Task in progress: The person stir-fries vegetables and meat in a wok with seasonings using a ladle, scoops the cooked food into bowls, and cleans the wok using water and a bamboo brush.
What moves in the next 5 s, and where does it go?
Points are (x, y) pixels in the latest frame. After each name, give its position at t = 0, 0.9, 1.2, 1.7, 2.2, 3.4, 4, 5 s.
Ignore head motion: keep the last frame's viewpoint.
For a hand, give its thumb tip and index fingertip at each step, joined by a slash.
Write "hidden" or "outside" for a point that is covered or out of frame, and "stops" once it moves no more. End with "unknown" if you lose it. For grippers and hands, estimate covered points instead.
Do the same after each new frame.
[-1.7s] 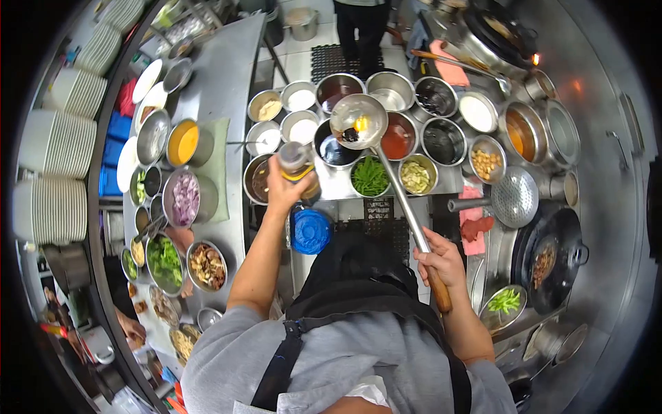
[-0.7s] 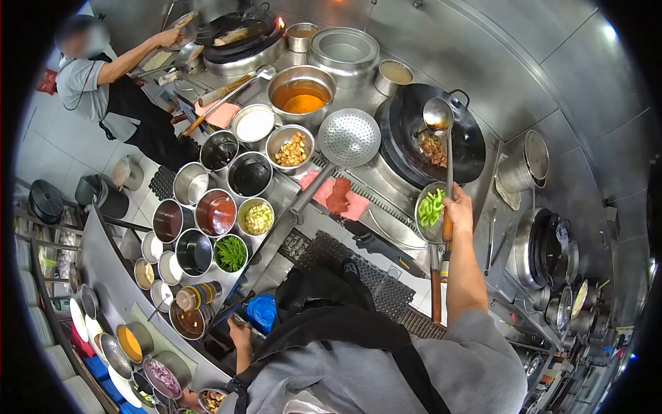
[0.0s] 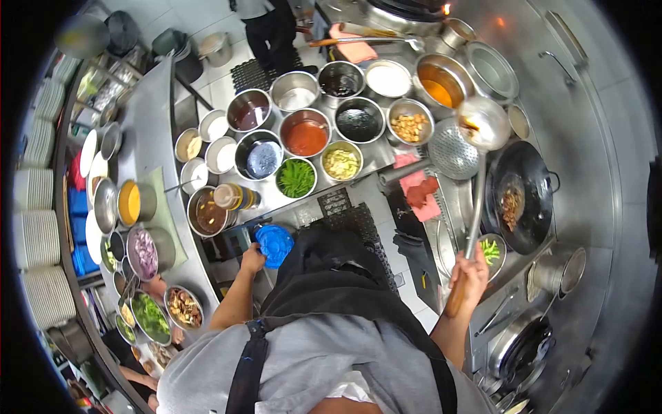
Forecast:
long steel ladle with wooden handle: (479, 191) (391, 168) (394, 170) (403, 176) (530, 225) (536, 263) (545, 257) (545, 273)
wire mesh strainer with wooden handle: (488, 259) (488, 259) (488, 259) (488, 259) (488, 259) (492, 279) (507, 301) (541, 194)
left hand: (263, 257)/(259, 247) (259, 269)/(253, 260) (258, 263)/(253, 254) (262, 265)/(257, 257) (388, 268)/(386, 263) (452, 324)/(451, 318) (450, 355)/(445, 348) (499, 200)/(509, 189)
right hand: (463, 261)/(473, 239) (397, 230)/(406, 203) (399, 233)/(408, 205) (408, 234)/(415, 206) (509, 271)/(522, 254) (519, 296)/(530, 279) (531, 292)/(540, 274) (518, 315)/(533, 300)

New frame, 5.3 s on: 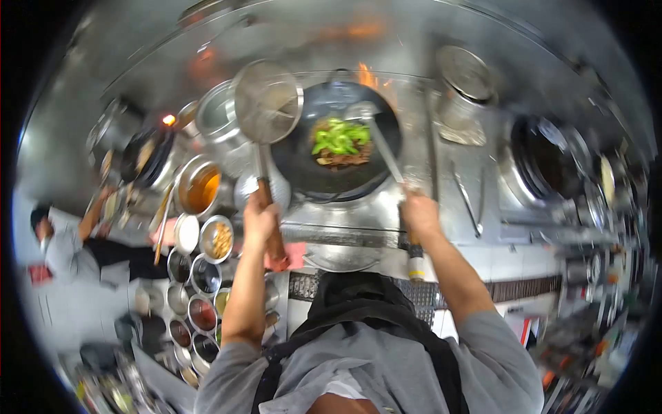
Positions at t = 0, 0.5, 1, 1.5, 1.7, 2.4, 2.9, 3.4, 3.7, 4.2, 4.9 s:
long steel ladle with wooden handle: (386, 155) (395, 188) (395, 188) (371, 171) (368, 171) (347, 161) (397, 219) (375, 194) (375, 204) (369, 181) (377, 171)
wire mesh strainer with wooden handle: (266, 112) (534, 128) (549, 160) stops
black wok: (336, 140) (336, 140) (336, 140) (336, 140) (336, 140) (332, 139) (322, 172) (323, 171) (332, 150) (334, 144) (331, 139)
dark red cloth: (277, 260) (277, 260) (277, 260) (275, 253) (274, 251) (295, 199) (298, 239) (293, 240) (302, 210) (305, 202) (280, 243)
left hand: (273, 204)/(266, 197) (507, 198)/(505, 190) (557, 190)/(554, 193) (284, 245)/(277, 243) (277, 251)/(260, 247) (291, 185)/(299, 188) (307, 225)/(307, 217) (300, 235)/(298, 229) (307, 204)/(309, 200) (310, 195)/(311, 193) (290, 249)/(275, 244)
right hand: (410, 205)/(405, 184) (471, 278)/(474, 267) (502, 319)/(503, 315) (399, 222)/(397, 199) (408, 227)/(406, 203) (375, 198)/(373, 174) (458, 279)/(450, 249) (422, 276)/(420, 247) (419, 264)/(415, 238) (395, 244)/(398, 219) (416, 224)/(413, 200)

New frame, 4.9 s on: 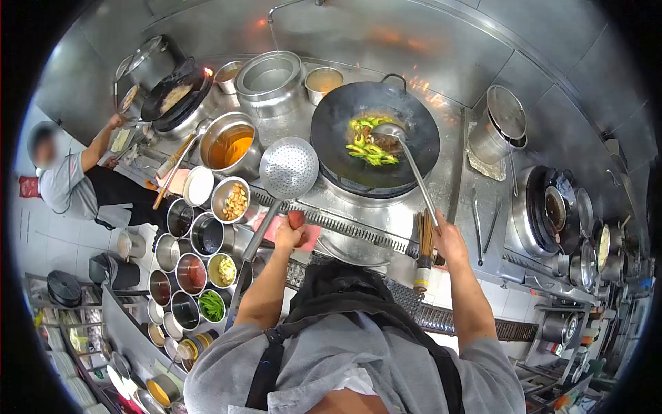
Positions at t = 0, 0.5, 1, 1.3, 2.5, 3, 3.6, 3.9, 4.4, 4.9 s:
long steel ladle with wooden handle: (417, 176) (432, 164) (416, 162) (362, 91) (334, 51) (452, 82) (264, 157) (213, 199) (217, 199) (210, 204)
dark red cloth: (296, 220) (298, 235) stops
left hand: (305, 229)/(290, 221) (299, 241)/(273, 231) (305, 290)/(289, 282) (263, 233)/(265, 220) (227, 270)/(224, 256) (274, 261)/(274, 245) (189, 216)/(194, 218) (193, 205)/(196, 206) stops
right hand: (439, 234)/(441, 211) (459, 224)/(459, 201) (448, 213)/(445, 192) (392, 127)/(386, 110) (340, 53)/(341, 55) (463, 119)/(463, 106) (288, 225)/(295, 199) (240, 237)/(233, 213) (242, 230)/(233, 207) (232, 235)/(226, 210)

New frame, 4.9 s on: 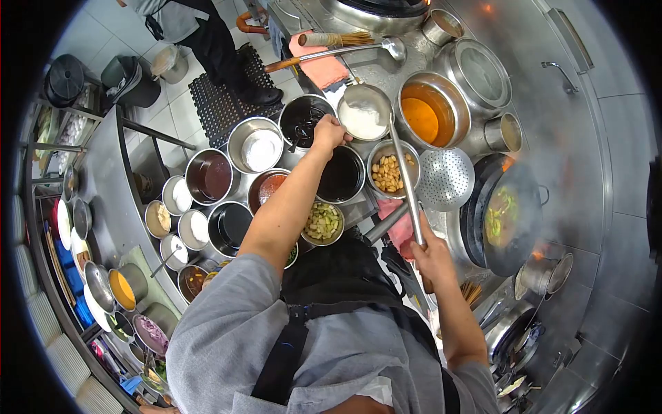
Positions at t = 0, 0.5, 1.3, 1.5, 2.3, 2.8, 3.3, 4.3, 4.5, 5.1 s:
long steel ladle with wooden handle: (405, 181) (415, 181) (411, 180) (411, 178) (515, 282) (518, 279) (512, 271) (504, 299) (509, 295) (509, 318)
black wok: (511, 215) (511, 215) (511, 215) (511, 215) (511, 215) (511, 215) (507, 226) (508, 234) (494, 242) (503, 256)
dark red cloth: (410, 248) (410, 248) (410, 248) (410, 248) (417, 245) (444, 244) (479, 257) (482, 262) (443, 276) (465, 292)
left hand: (343, 128)/(340, 125) (344, 128)/(340, 125) (350, 158)/(347, 151) (352, 184)/(350, 175) (425, 251)/(416, 231) (455, 248)/(452, 243) (489, 257)/(491, 253) (490, 263)/(491, 262) (451, 283)/(455, 277) (474, 291)/(478, 290)
right hand: (417, 249)/(426, 213) (423, 258)/(433, 224) (419, 246)/(424, 214) (423, 249)/(425, 217) (495, 339)/(497, 316) (501, 307)/(509, 294) (494, 313)/(506, 298) (486, 342)/(500, 326) (480, 336)/(497, 323) (465, 358)/(478, 352)

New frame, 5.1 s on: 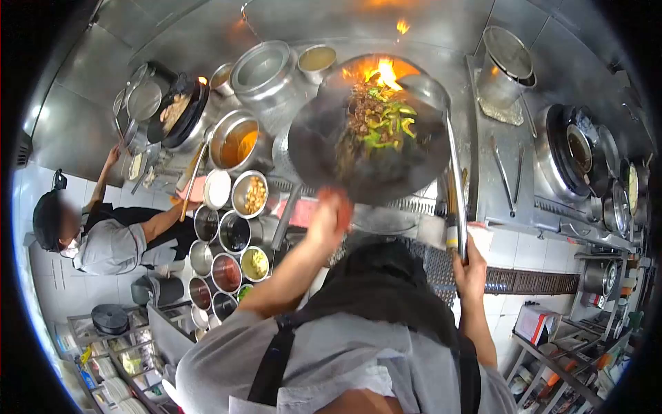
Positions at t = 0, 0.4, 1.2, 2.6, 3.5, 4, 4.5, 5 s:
long steel ladle with wooden handle: (453, 160) (460, 157) (415, 117) (425, 150) (462, 161) (466, 149) (465, 156) (423, 177)
black wok: (368, 135) (369, 141) (378, 104) (374, 134) (376, 130) (375, 137) (369, 129) (380, 118)
dark red cloth: (336, 207) (343, 221) (351, 153) (342, 215) (356, 205) (356, 215) (331, 196) (325, 192)
left hand: (339, 198)/(341, 193) (348, 206)/(348, 198) (357, 149)/(357, 144) (350, 212)/(353, 200) (356, 199)/(356, 188) (360, 216)/(358, 198) (340, 194)/(338, 180) (343, 196)/(337, 179)
right hand: (459, 253)/(467, 232) (466, 245)/(475, 221) (443, 166)/(440, 141) (452, 226)/(453, 195) (461, 240)/(466, 233) (470, 228)/(475, 219) (462, 249)/(474, 226) (424, 237)/(434, 212)

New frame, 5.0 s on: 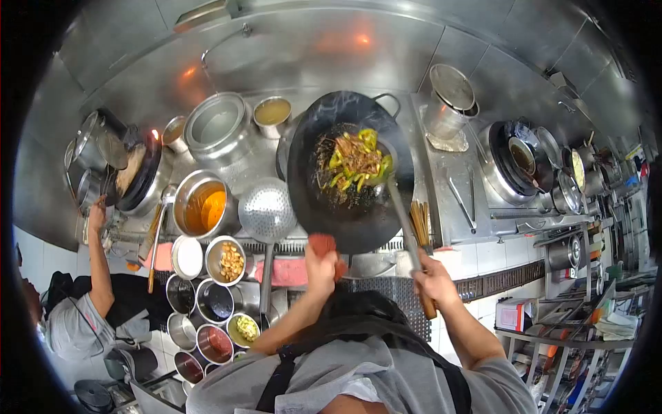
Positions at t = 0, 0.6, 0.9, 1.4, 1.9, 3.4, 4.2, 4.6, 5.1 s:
long steel ladle with wooden handle: (403, 223) (461, 338) (468, 407) outside outside outside outside outside outside
black wok: (351, 172) (441, 249) (479, 328) outside outside outside outside outside outside
dark red cloth: (326, 254) (367, 299) (417, 328) (480, 397) (489, 401) outside stops
left hand: (335, 253)/(326, 238) (374, 305)/(373, 287) (418, 332)/(426, 321) (479, 401)/(483, 397) (488, 404)/(493, 400) outside stops
right hand: (416, 274)/(418, 250) (455, 384)/(453, 361) outside/(451, 412) outside outside outside outside outside outside

